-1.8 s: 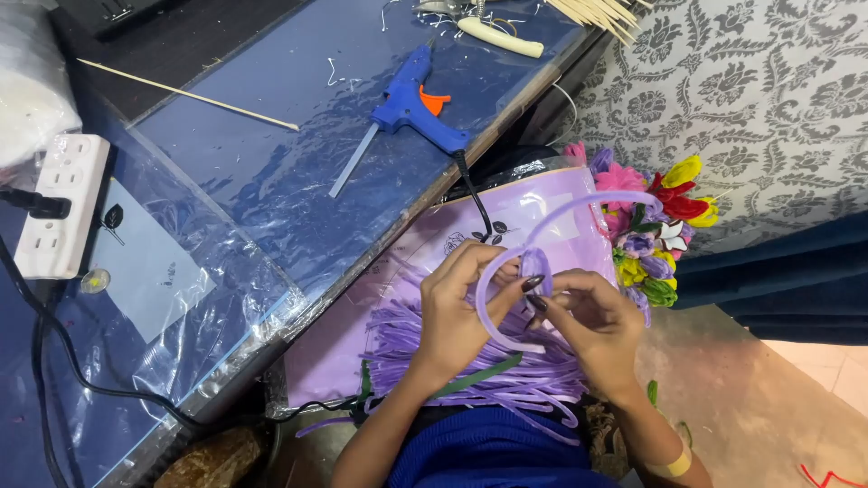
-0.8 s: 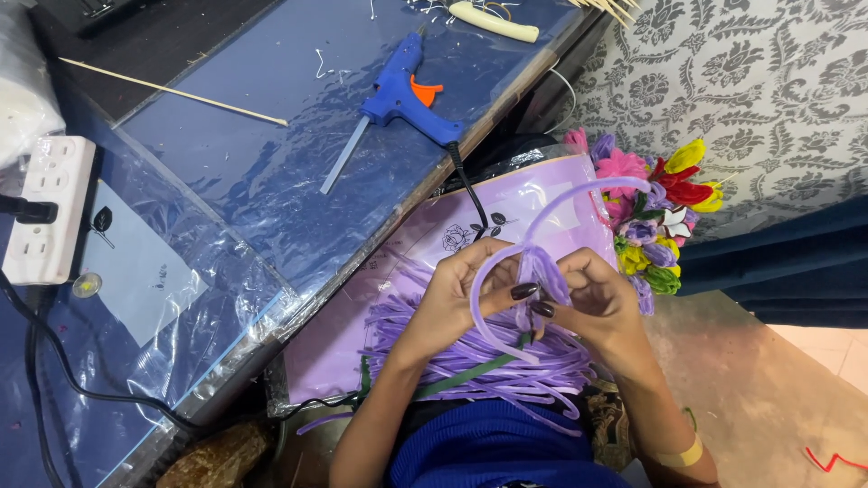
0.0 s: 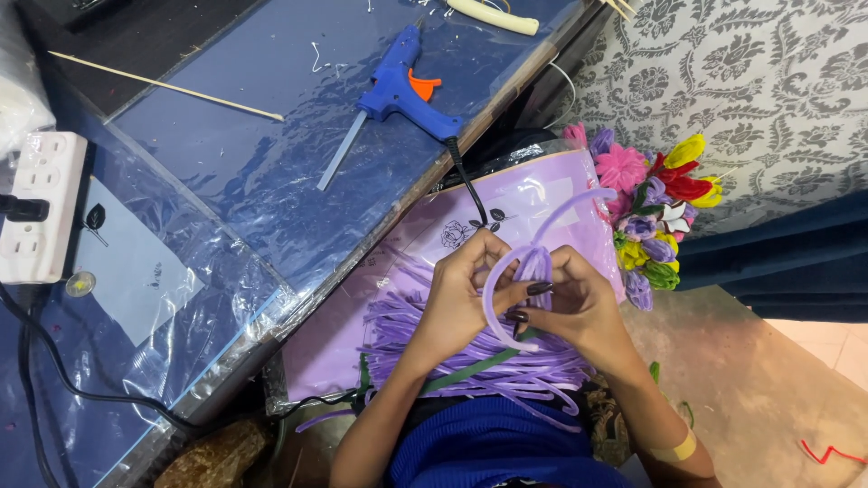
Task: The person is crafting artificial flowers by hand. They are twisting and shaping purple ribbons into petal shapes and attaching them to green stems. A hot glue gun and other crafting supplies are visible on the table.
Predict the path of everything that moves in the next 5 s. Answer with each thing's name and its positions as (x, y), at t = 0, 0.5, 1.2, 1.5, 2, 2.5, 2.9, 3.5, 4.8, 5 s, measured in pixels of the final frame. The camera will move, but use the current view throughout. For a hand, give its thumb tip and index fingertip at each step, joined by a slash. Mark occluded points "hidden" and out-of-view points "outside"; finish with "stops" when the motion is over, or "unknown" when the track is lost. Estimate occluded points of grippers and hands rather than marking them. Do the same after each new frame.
purple pipe-cleaner petal: (534, 271) (533, 273) (523, 277) (520, 275) (513, 274) (507, 273) (511, 280) (511, 278) (511, 292) (514, 273)
left hand: (532, 288)/(515, 265) (540, 296)/(518, 267) (526, 273)/(517, 268) (517, 267)/(507, 277) (505, 263)/(506, 270) (507, 253)/(508, 241) (509, 255)/(508, 249) (510, 260)/(513, 260) (531, 261)/(525, 254) (526, 241)/(487, 241)
right hand: (514, 314)/(534, 282) (514, 313)/(533, 286) (514, 315)/(529, 289) (513, 307)/(522, 301) (533, 293)/(538, 295) (529, 295)/(528, 301) (552, 292)/(548, 268) (502, 299)/(499, 324) (500, 319)/(520, 347) (506, 292)/(514, 321)

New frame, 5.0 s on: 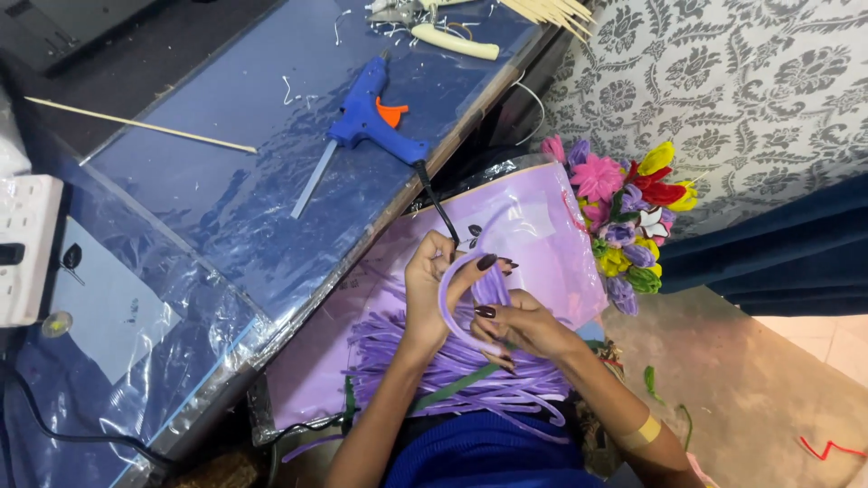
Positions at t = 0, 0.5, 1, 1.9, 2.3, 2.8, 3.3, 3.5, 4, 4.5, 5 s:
purple pipe-cleaner petal: (490, 287) (488, 286) (479, 305) (508, 279) (511, 285) (500, 293) (491, 280) (485, 279) (499, 295) (487, 299) (477, 295)
left hand: (497, 256)/(461, 259) (478, 264)/(446, 282) (485, 277)/(447, 276) (513, 282)/(486, 286) (509, 278)/(518, 264) (504, 277)/(507, 264) (494, 288)/(509, 289) (482, 293)/(498, 285) (489, 304)/(494, 295) (477, 291)/(489, 279) (474, 278)/(480, 263)
right hand: (485, 306)/(495, 334) (480, 292)/(482, 312) (473, 336)/(491, 364) (505, 298)/(519, 332) (525, 288)/(501, 310) (508, 287)/(498, 324) (501, 279)/(487, 262) (511, 288)/(484, 275) (518, 299)/(496, 278) (522, 295)/(502, 267) (499, 308)/(500, 295)

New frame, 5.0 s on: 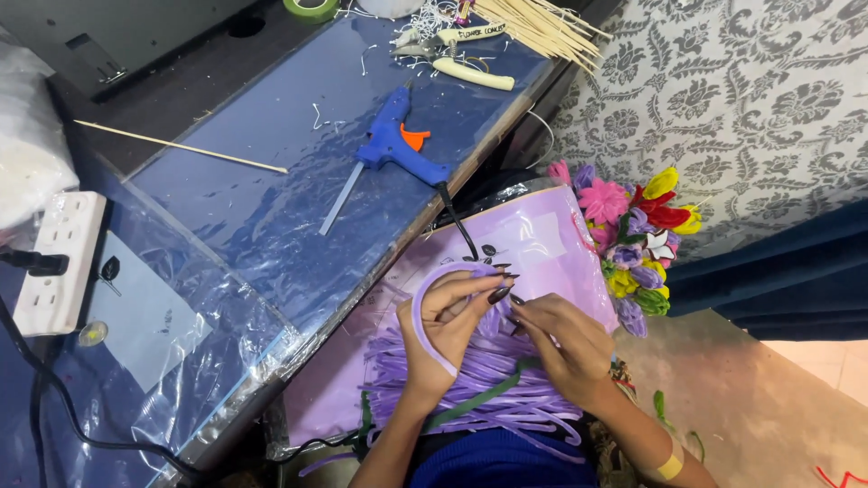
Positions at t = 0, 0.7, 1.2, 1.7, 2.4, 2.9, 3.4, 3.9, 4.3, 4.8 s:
purple pipe-cleaner petal: (496, 309) (487, 285) (504, 284) (499, 288) (556, 264) (602, 251) (597, 252) (567, 269) (558, 266) (575, 257)
left hand: (494, 292)/(501, 278) (501, 295)/(498, 263) (499, 293)/(510, 267) (492, 286)/(501, 264) (490, 302)/(481, 262) (538, 330)/(544, 320) (533, 328)/(553, 313) (532, 334)/(513, 320) (492, 304)/(492, 303) (548, 309)/(554, 324)
right hand: (517, 322)/(519, 309) (486, 318)/(486, 319) (475, 313)/(474, 339) (479, 315)/(469, 335) (537, 284)/(535, 318) (579, 279)/(547, 298) (573, 278)/(545, 276) (545, 287)/(534, 315) (535, 285)/(517, 298) (554, 280)/(525, 275)

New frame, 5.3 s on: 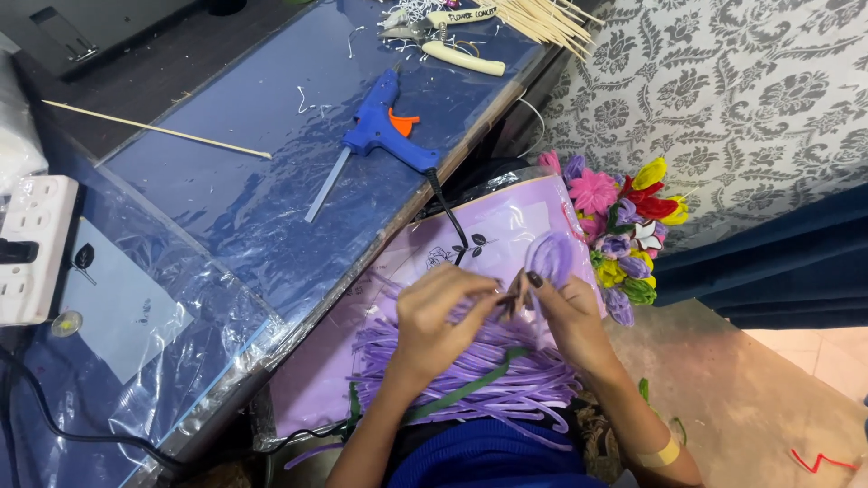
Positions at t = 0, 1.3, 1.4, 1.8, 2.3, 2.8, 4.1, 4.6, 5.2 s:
purple pipe-cleaner petal: (549, 263) (506, 282) (506, 282) (482, 285) (467, 280) (467, 287) (545, 335) (570, 290) (597, 253)
left hand: (501, 295)/(497, 289) (519, 301)/(542, 289) (516, 303)/(546, 290) (494, 315)/(534, 307) (464, 283)/(501, 276) (481, 291)/(510, 287) (557, 370)/(575, 389) (581, 317)/(603, 349) (585, 278)/(617, 320)
right hand: (527, 277)/(518, 295) (505, 325)/(500, 347) (506, 329)/(497, 348) (493, 327)/(482, 337) (502, 318)/(517, 327) (530, 335)/(497, 336) (552, 336)/(540, 335) (588, 284)/(578, 286) (625, 207)/(587, 241)

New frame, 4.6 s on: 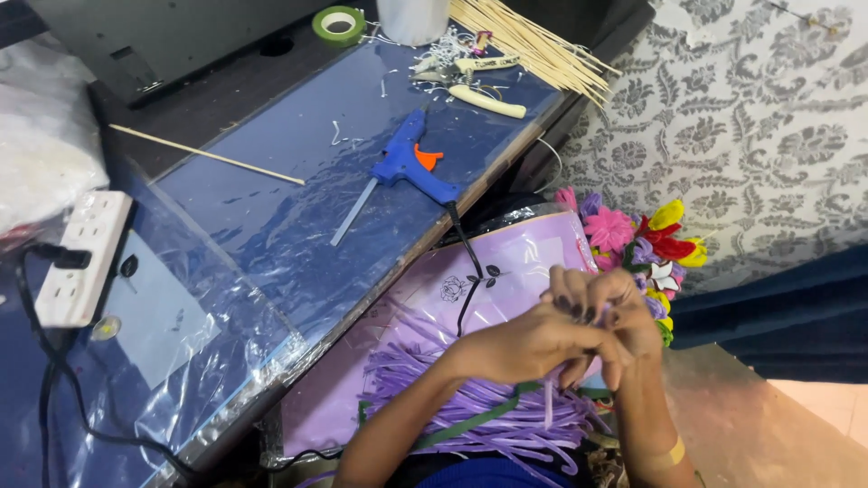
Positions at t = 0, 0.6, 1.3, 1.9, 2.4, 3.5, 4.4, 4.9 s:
purple pipe-cleaner petal: (586, 323) (611, 287) (587, 276) (556, 232) (549, 240) hidden (542, 296) (529, 289)
left hand: (597, 349)/(619, 381) (600, 311)/(631, 352) (590, 301)/(621, 340) (571, 246)/(612, 190) (545, 276)/(595, 191) (535, 326)/(551, 335) (539, 322)/(560, 323) (521, 311)/(546, 314)
right hand: (604, 317)/(595, 319) (637, 245)/(602, 275) (614, 255)/(586, 272) (555, 276)/(544, 292) (549, 278)/(525, 297) (577, 318)/(597, 315) (567, 292)/(576, 282) (565, 300)/(577, 293)

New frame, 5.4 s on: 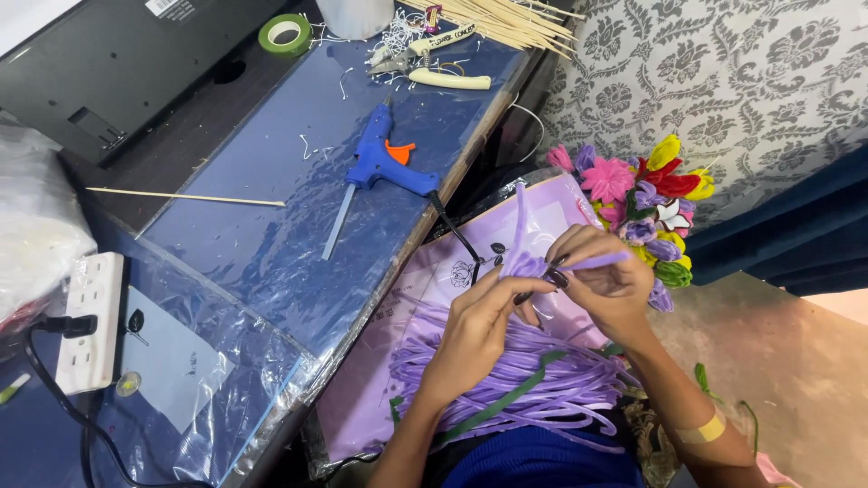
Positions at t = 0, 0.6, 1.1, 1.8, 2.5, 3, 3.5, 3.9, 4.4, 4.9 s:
purple pipe-cleaner petal: (525, 267) (527, 283) (523, 280) (540, 296) (527, 266) (530, 270) (529, 265) (529, 276) (532, 268) (542, 274)
left hand: (512, 293)/(555, 288) (508, 306)/(550, 309) (504, 295)/(541, 309) (514, 318)/(549, 334) (512, 270)/(519, 264) (507, 282)/(526, 281) (506, 276)/(517, 274) (515, 288)/(535, 288) (513, 279)/(530, 261) (519, 287)/(537, 282)
right hand: (554, 273)/(566, 260) (547, 283)/(547, 281) (552, 295)/(546, 296) (534, 299)/(535, 292) (549, 285)/(540, 280) (538, 270)/(534, 284) (536, 258)/(536, 257) (567, 264)/(557, 263) (546, 283)/(554, 282) (554, 265)/(554, 263)

